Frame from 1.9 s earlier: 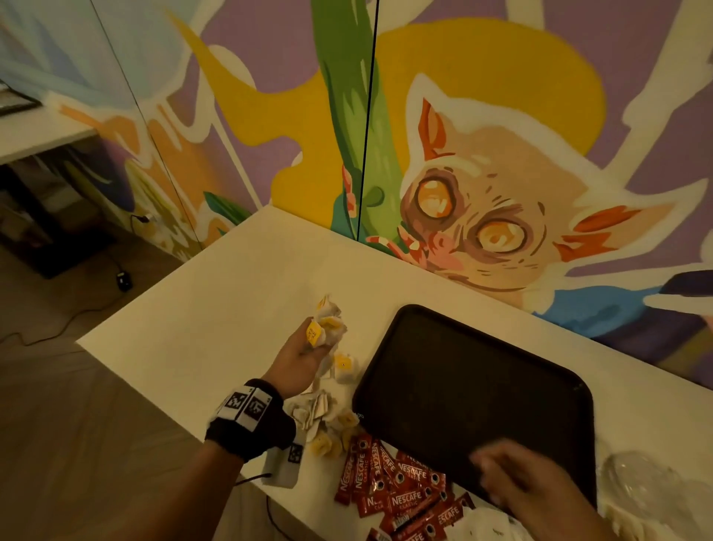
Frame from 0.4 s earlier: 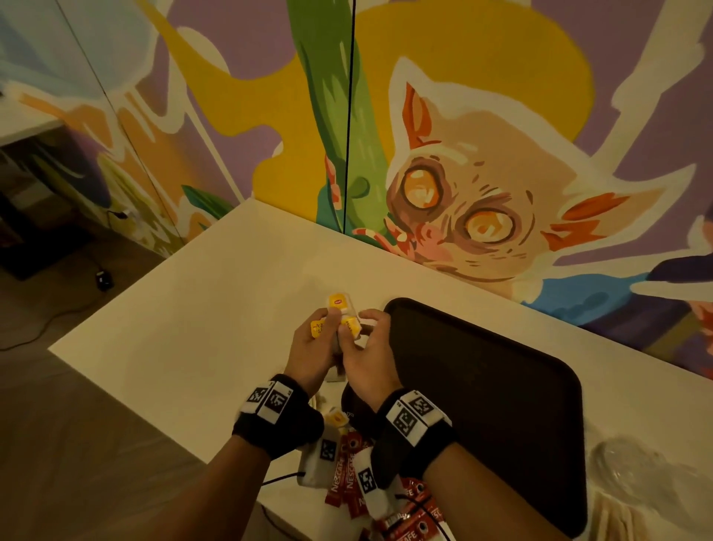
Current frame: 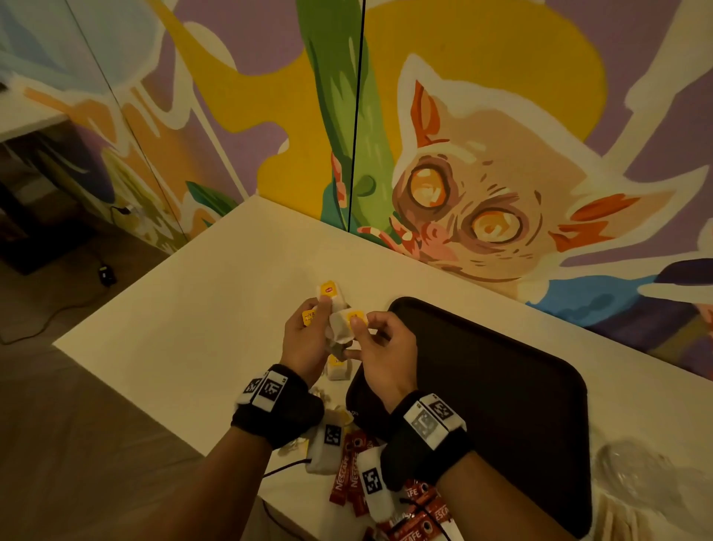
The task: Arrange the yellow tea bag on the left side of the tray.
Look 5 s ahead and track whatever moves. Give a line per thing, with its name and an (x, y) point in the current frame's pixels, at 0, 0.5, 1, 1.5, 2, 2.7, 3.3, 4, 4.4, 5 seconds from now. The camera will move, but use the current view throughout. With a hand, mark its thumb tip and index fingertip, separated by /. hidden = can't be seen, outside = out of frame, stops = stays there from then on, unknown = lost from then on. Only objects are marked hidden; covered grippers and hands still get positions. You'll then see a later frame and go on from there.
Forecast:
bunch of yellow-tagged tea bags: (325, 305) (341, 306) (340, 312) (368, 325) (365, 331) (366, 338) (372, 316) (397, 313) (401, 308) (404, 308)
yellow-tagged tea bag: (349, 323) (354, 328) (374, 324) (401, 336) (396, 347) (399, 355) (418, 347) (431, 325) (441, 321) (439, 317)
left hand: (328, 297)/(342, 307) (342, 310)/(352, 298) (362, 292)/(362, 317) (396, 339)/(402, 316) (397, 344)/(395, 339) (395, 351)/(392, 342) (401, 315)/(406, 310) (431, 317)/(417, 320) (431, 311)/(432, 310) (430, 314)/(432, 310)
right hand: (353, 318)/(359, 321) (358, 323)/(367, 325) (376, 321)/(383, 321) (403, 340)/(404, 329) (412, 356)/(406, 349) (413, 360)/(404, 343) (436, 349)/(429, 336) (443, 326)/(432, 317) (451, 311)/(446, 302) (461, 320)/(455, 320)

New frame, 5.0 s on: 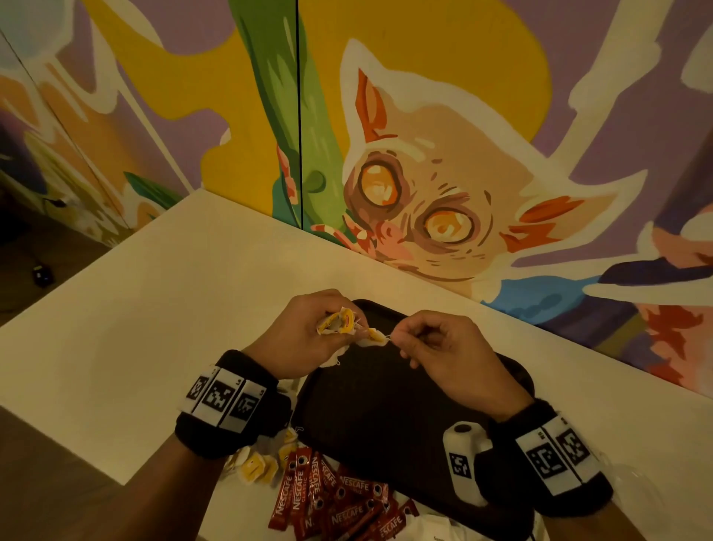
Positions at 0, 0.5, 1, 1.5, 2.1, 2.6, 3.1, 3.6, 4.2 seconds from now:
bunch of yellow-tagged tea bags: (336, 326) (346, 335) (342, 310) (332, 298) (295, 331) (296, 338) (301, 332) (329, 335) (323, 358)
yellow-tagged tea bag: (372, 337) (380, 347) (388, 323) (368, 306) (368, 311) (363, 309) stops
left hand: (364, 332)/(367, 327) (371, 344)/(380, 339) (379, 312)/(379, 313) (358, 294)/(360, 296) (313, 311)/(320, 323) (315, 321)/(320, 335) (324, 323)/(324, 333) (355, 340)/(349, 333) (357, 366)/(352, 351)
right hand: (396, 338)/(390, 338) (401, 322)/(393, 320) (392, 312)/(389, 294) (373, 309)/(362, 310) (371, 309)/(372, 312) (364, 308)/(365, 311) (368, 307)/(375, 300) (344, 321)/(341, 318) (379, 343)/(377, 334)

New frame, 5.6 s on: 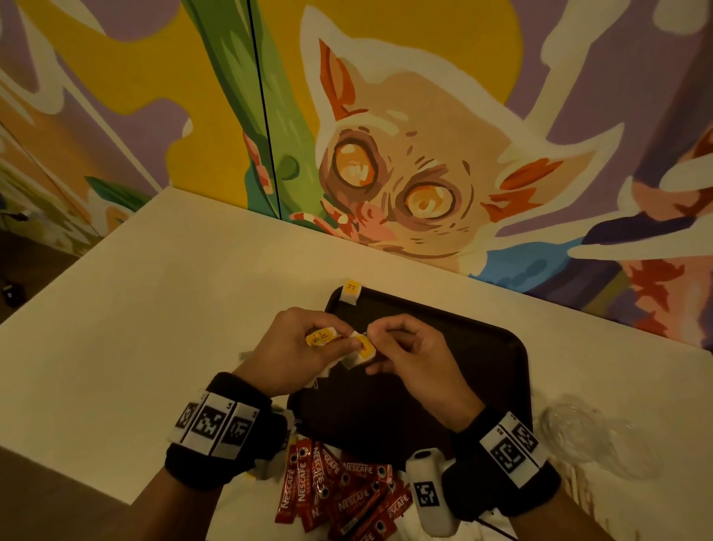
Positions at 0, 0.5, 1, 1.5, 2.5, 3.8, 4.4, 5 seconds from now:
bunch of yellow-tagged tea bags: (321, 339) (322, 341) (314, 330) (307, 313) (283, 314) (315, 320) (293, 337) (316, 321)
yellow-tagged tea bag: (361, 349) (356, 349) (365, 331) (354, 302) (370, 301) (367, 293) stops
yellow-tagged tea bag: hidden hidden hidden hidden hidden (339, 313) (362, 332) (359, 345)
left hand: (357, 340)/(359, 339) (357, 345)/(362, 338) (356, 324)/(361, 320) (343, 295)/(344, 292) (304, 297)/(309, 298) (337, 307)/(340, 299) (329, 328)/(327, 321) (355, 317)/(363, 302)
right hand: (373, 334)/(366, 330) (371, 333)/(374, 318) (375, 315)/(373, 301) (357, 316)/(349, 304) (373, 297)/(375, 298) (346, 314)/(337, 315) (373, 328)/(367, 321) (371, 338)/(365, 325)

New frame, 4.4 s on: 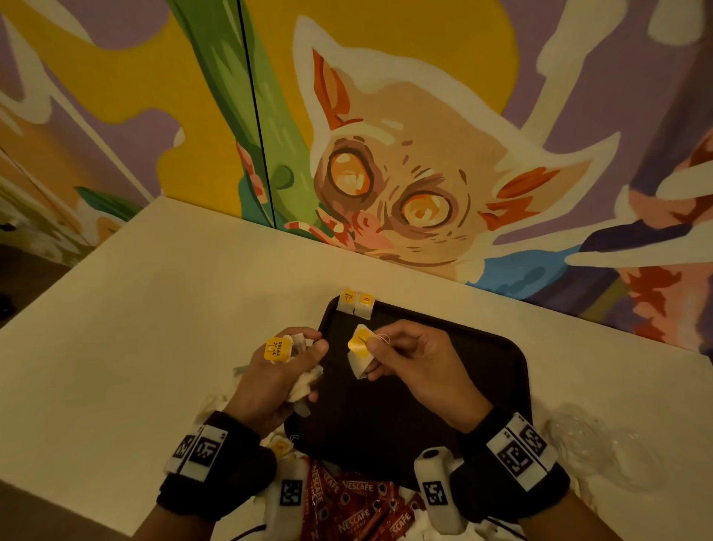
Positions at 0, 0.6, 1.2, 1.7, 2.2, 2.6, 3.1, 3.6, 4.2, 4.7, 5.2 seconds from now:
bunch of yellow-tagged tea bags: (290, 356) (313, 340) (322, 335) (324, 340) (320, 347) (305, 332) (276, 329) (263, 333) (279, 330) (308, 335) (326, 363)
yellow-tagged tea bag: (361, 349) (358, 364) (357, 354) (358, 353) (374, 362) (357, 337) (341, 316) (343, 310) stops
left hand: (327, 346)/(324, 337) (354, 336)/(362, 319) (360, 339)/(362, 335) (357, 344)/(363, 333) (366, 353)/(372, 343) (351, 327)/(349, 318) (304, 306)/(305, 320) (289, 314)/(289, 330) (299, 318)/(301, 320) (329, 330)/(327, 317) (355, 361)/(351, 353)
right hand: (372, 345)/(366, 338) (371, 357)/(364, 343) (381, 350)/(372, 332) (386, 342)/(374, 331) (380, 331)/(367, 326) (364, 334)/(352, 321) (344, 316)/(341, 317) (343, 314)/(345, 316) (348, 306)/(357, 298) (314, 320)/(309, 310) (361, 336)/(354, 328)

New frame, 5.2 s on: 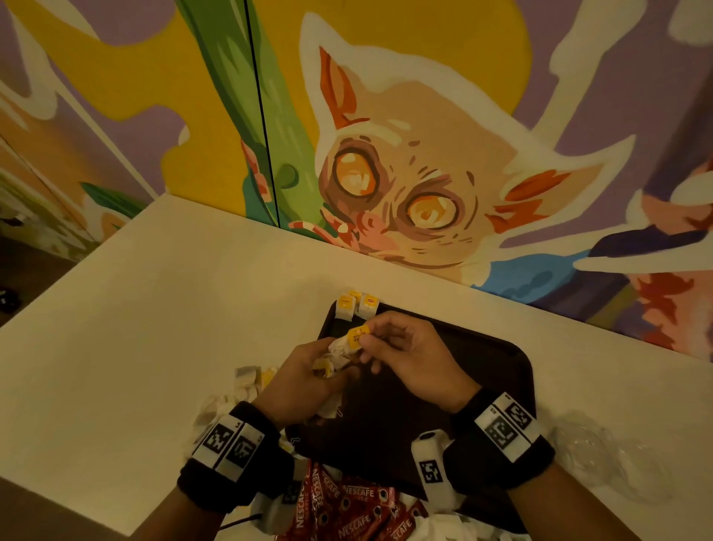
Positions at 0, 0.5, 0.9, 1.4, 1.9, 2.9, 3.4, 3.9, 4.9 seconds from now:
bunch of yellow-tagged tea bags: (328, 367) (325, 373) (334, 379) (333, 369) (331, 364) (337, 376) (321, 349) (313, 345) (290, 345)
yellow-tagged tea bag: (352, 341) (362, 364) (378, 382) (380, 380) (369, 376) (380, 393) (382, 354) (363, 342) (366, 313)
left hand: (357, 366)/(354, 358) (354, 349)/(368, 344) (372, 379)/(377, 370) (374, 375)/(377, 365) (369, 373)/(374, 365) (370, 388)/(382, 380) (371, 348)/(374, 335) (350, 332)/(352, 327) (310, 327)/(313, 338)
right hand: (364, 341)/(357, 333) (379, 360)/(367, 341) (391, 364)/(380, 350) (385, 364)/(379, 347) (381, 381)/(373, 373) (406, 347)/(408, 330) (382, 350)/(374, 332) (365, 343)/(361, 348) (367, 314)/(373, 314)

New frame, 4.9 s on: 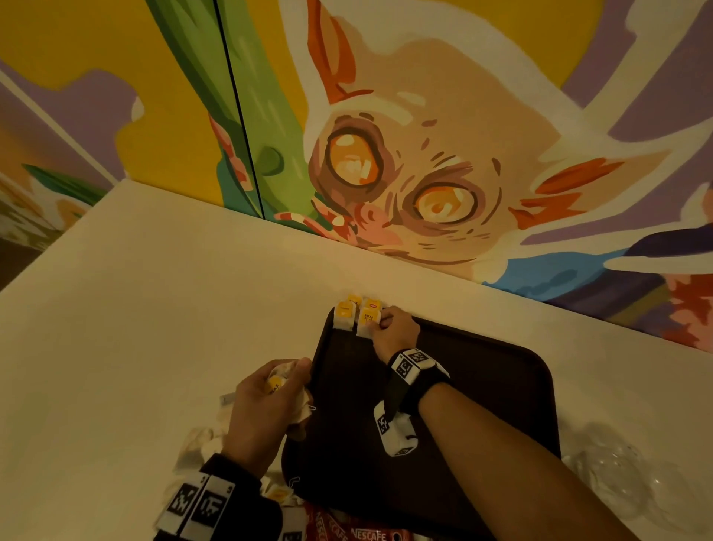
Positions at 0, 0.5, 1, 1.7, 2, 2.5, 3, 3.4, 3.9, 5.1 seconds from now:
bunch of yellow-tagged tea bags: (284, 384) (281, 383) (319, 394) (359, 465) (353, 460) (319, 427) (305, 425) (330, 448) (302, 432) (285, 404)
yellow-tagged tea bag: hidden hidden hidden (395, 437) (414, 445) (366, 436) (347, 446) (370, 462) (343, 454) (343, 409)
left hand: (308, 361)/(311, 371) (305, 360)/(309, 372) (301, 341)/(340, 365) (413, 471)/(395, 431) (386, 450)/(390, 428) (364, 427)/(369, 417) (342, 431)/(350, 424) (364, 453)/(381, 441) (334, 440)/(345, 439) (332, 401)/(335, 394)
right hand: (369, 322)/(376, 321) (366, 322)/(378, 316) (356, 341)/(353, 339) (404, 428)/(391, 421) (423, 438)/(415, 421) (385, 437)/(374, 423) (371, 456)/(377, 440) (396, 465)/(371, 451) (381, 426)/(372, 420) (345, 403)/(340, 390)

